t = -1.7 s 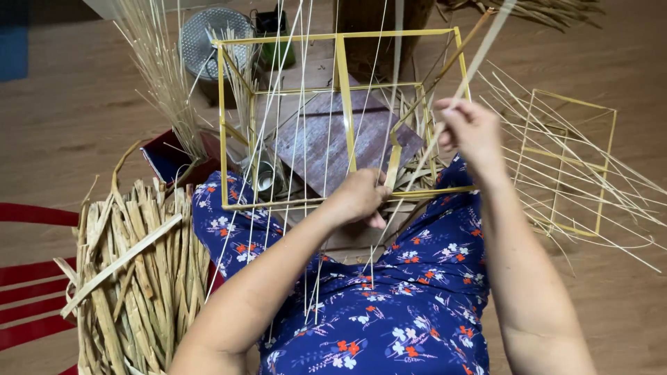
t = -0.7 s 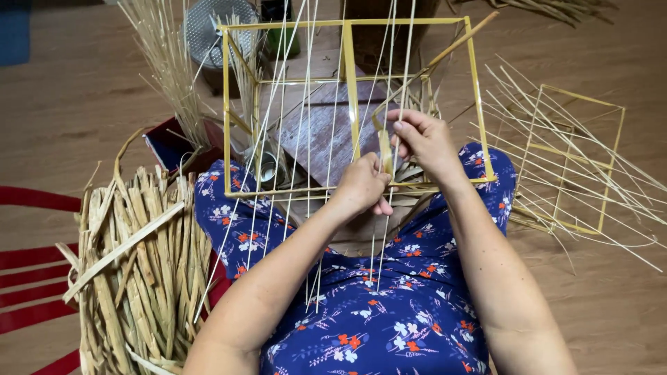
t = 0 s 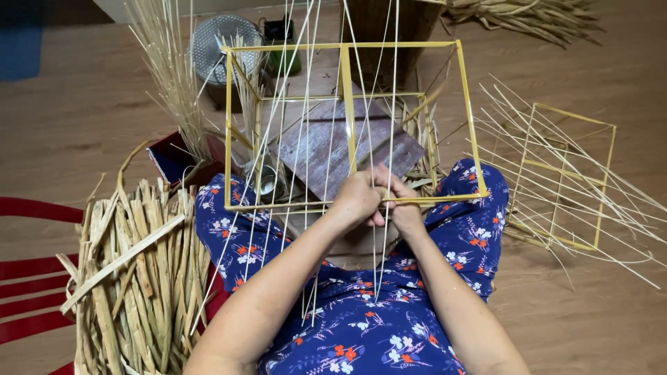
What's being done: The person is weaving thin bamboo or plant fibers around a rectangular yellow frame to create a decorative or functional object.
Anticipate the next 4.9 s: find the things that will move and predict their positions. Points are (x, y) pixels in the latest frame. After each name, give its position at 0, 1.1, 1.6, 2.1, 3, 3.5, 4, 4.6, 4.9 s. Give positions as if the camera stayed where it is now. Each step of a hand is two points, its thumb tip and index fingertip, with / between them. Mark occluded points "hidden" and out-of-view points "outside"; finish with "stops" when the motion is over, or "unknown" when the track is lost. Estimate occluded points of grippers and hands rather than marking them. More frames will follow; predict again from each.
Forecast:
yellow rectangular wire frame: (350, 125) (346, 123) (345, 126) (347, 128) (354, 124) (341, 133) (357, 141) stops
flat dried fiber strip: (401, 190) (426, 173) (435, 161) (437, 166) (534, 167) (431, 198) (409, 196) (402, 159) (404, 156)
thin bamboo stick: (393, 130) (387, 133) (386, 130) (387, 129) (398, 126) (372, 131) (371, 130) (418, 94) (417, 98)
left hand: (383, 186)/(388, 182) (393, 186)/(386, 188) (390, 184)/(385, 188) (391, 189)/(384, 195) (373, 181)/(374, 168) (394, 209)/(399, 193) (396, 208)/(399, 194) (203, 40)/outside (222, 46)/(218, 39)
right hand: (378, 193)/(378, 172) (418, 209)/(401, 197) (598, 175)/(561, 163) (402, 196)/(405, 169) (551, 123)/(535, 134) (451, 130)/(440, 142) (410, 188)/(411, 169) (410, 187)/(413, 173) (409, 183)/(412, 170)

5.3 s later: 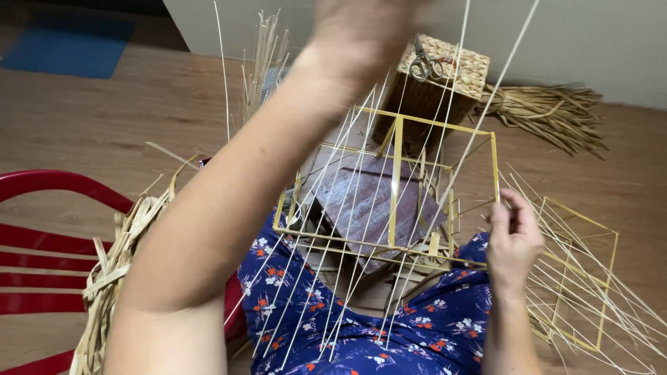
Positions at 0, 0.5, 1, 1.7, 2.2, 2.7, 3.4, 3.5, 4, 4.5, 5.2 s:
yellow rectangular wire frame: (394, 185) (398, 157) (402, 169) (400, 165) (393, 159) stops
flat dried fiber strip: (435, 237) hidden hidden (448, 224) (428, 178) (414, 165) (415, 161) (413, 160) (438, 231) (442, 230) (517, 199)
thin bamboo stick: (459, 167) (459, 167) (459, 167) (459, 167) (420, 176) stops
thin bamboo stick: (287, 73) (438, 135) (579, 192) (511, 177) (458, 190) (458, 193) (446, 213) (448, 214) (445, 212) (449, 205) (439, 194)
left hand: (420, 9)/(423, 11) (555, 138)/(558, 77) (499, 231)/(502, 228) (440, 225)/(438, 218) (432, 228)/(420, 229) (431, 225)/(425, 221) (430, 223)/(425, 217) (431, 222)/(425, 215) (422, 227)/(430, 235) (430, 225)/(430, 235) (436, 232)/(431, 228)
right hand: (488, 208)/(499, 194) (579, 157)/(566, 149) (549, 207)/(537, 202) (497, 173)/(490, 171) (441, 189)/(437, 193) (463, 235)/(454, 239) (435, 262)/(426, 269) (425, 269)/(415, 277) (414, 233)/(410, 217) (419, 242)/(413, 229) (571, 231)/(535, 210)

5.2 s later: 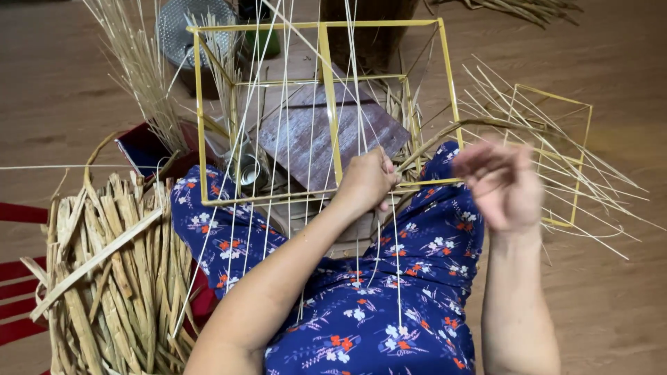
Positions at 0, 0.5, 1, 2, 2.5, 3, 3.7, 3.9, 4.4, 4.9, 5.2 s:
yellow rectangular wire frame: (332, 108) (332, 109) (333, 113) (333, 117) (345, 126) (348, 131) (336, 183) (317, 108) (317, 108) (334, 117) (332, 115)
flat dried fiber strip: (474, 123) (405, 164) (445, 158) (425, 120) (422, 102) (420, 101) (399, 187) (413, 52) (413, 52) (419, 89) (415, 94)
thin bamboo stick: (377, 141) (392, 143) (390, 144) (388, 146) (396, 126) (399, 123) (373, 283) (373, 283) (373, 283) (393, 169) (391, 172)
thin bamboo stick: hidden hidden hidden hidden hidden (156, 50) (268, 84) (311, 97) (520, 106) (563, 121) (495, 107)
left hand: (396, 177)/(390, 174) (396, 173)/(392, 185) (409, 190)/(400, 174) (396, 165)/(400, 170) (234, 59)/(242, 50) outside outside outside (442, 160)/(442, 155) (396, 181)/(384, 159) (398, 181)/(399, 187)
right hand: (534, 147)/(494, 132) (408, 193)/(401, 183) (505, 135)/(482, 138) (411, 176)/(414, 181) (417, 177)/(421, 182) (417, 181)/(421, 186) (393, 142)/(406, 103) (325, 117)/(344, 48) outside/(632, 44) outside (516, 82)/(508, 82)

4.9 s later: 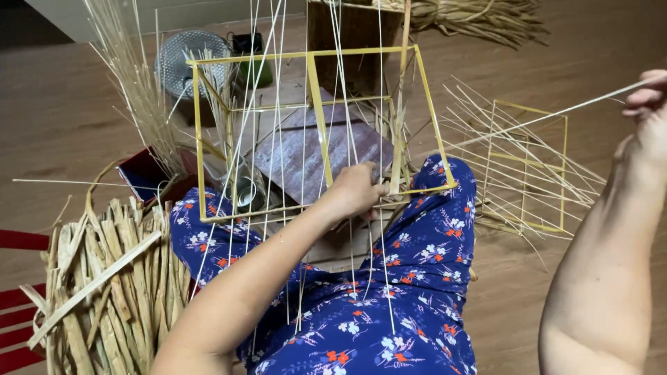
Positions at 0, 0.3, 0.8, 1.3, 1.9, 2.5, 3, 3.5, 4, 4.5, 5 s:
flat dried fiber strip: (401, 99) (398, 104) (392, 92) (382, 100) (398, 94) (378, 144) (433, 181) (383, 123) (432, 201) (428, 137) (397, 97)
thin bamboo stick: (381, 177) (380, 180) (382, 167) (379, 239) (375, 246) stops
thin bamboo stick: (542, 120) (476, 111) (398, 132) (387, 173) (391, 173) (392, 169) (382, 156) (388, 153) (385, 161) (386, 168) (396, 155)
left hand: (387, 188)/(374, 168) (389, 188)/(390, 194) (391, 184)/(390, 186) (386, 183)/(379, 173) (386, 182)/(386, 174) (390, 183)/(393, 186) (395, 199)/(389, 184) (392, 184)/(384, 184) (374, 174)/(378, 167) (402, 190)/(396, 182) (404, 174)/(404, 178)
right hand: outside/(654, 90) (493, 86)/(485, 87) (398, 122)/(392, 127) (401, 213)/(395, 222) (394, 231)/(382, 241) (384, 195)/(378, 192) (457, 170)/(438, 172) (398, 205)/(397, 179) (445, 199)/(440, 211) (449, 115)/(432, 116) (408, 182)/(405, 170)

